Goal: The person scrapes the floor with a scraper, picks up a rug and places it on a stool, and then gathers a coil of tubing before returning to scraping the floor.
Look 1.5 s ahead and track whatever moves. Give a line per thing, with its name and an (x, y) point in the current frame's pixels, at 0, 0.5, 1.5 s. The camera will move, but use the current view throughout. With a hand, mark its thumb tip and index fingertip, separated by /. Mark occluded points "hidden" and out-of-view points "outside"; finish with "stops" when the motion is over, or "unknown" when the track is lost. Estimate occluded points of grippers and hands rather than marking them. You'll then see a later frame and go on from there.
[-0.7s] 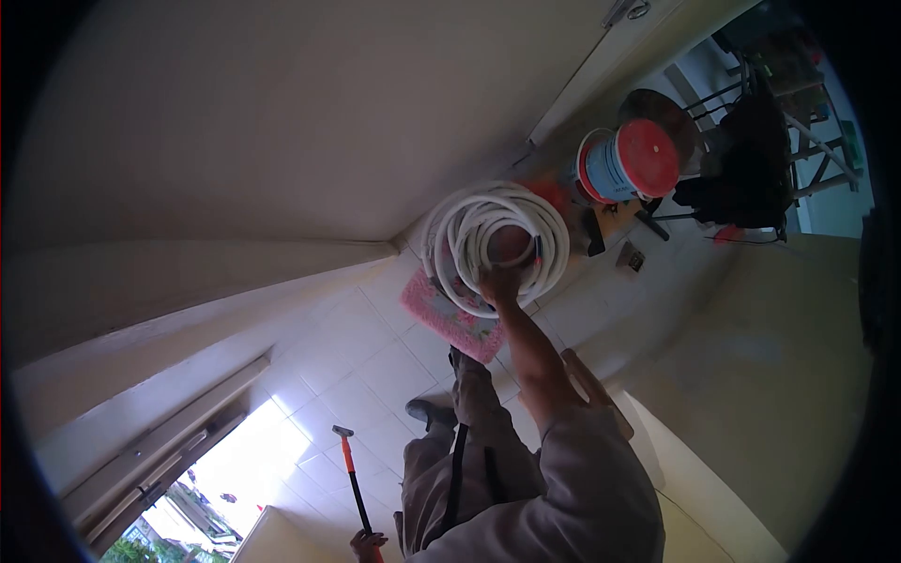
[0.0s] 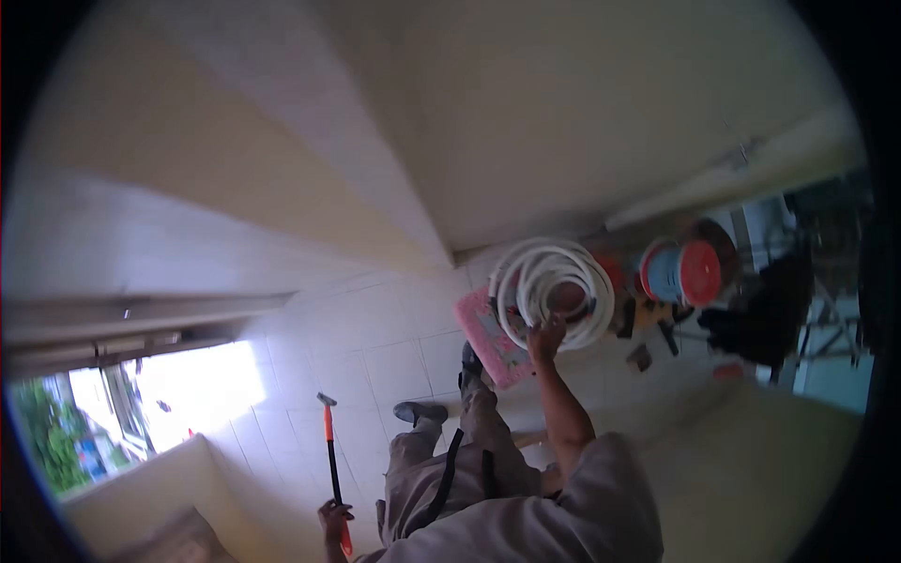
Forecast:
orange and black floor scraper: (334, 469) (316, 490) (236, 498)
left hand: (345, 506)/(340, 500) (334, 498)/(340, 494) (242, 510)/(245, 506)
right hand: (539, 322)/(552, 311) (386, 401)/(387, 396) (241, 496)/(246, 495)

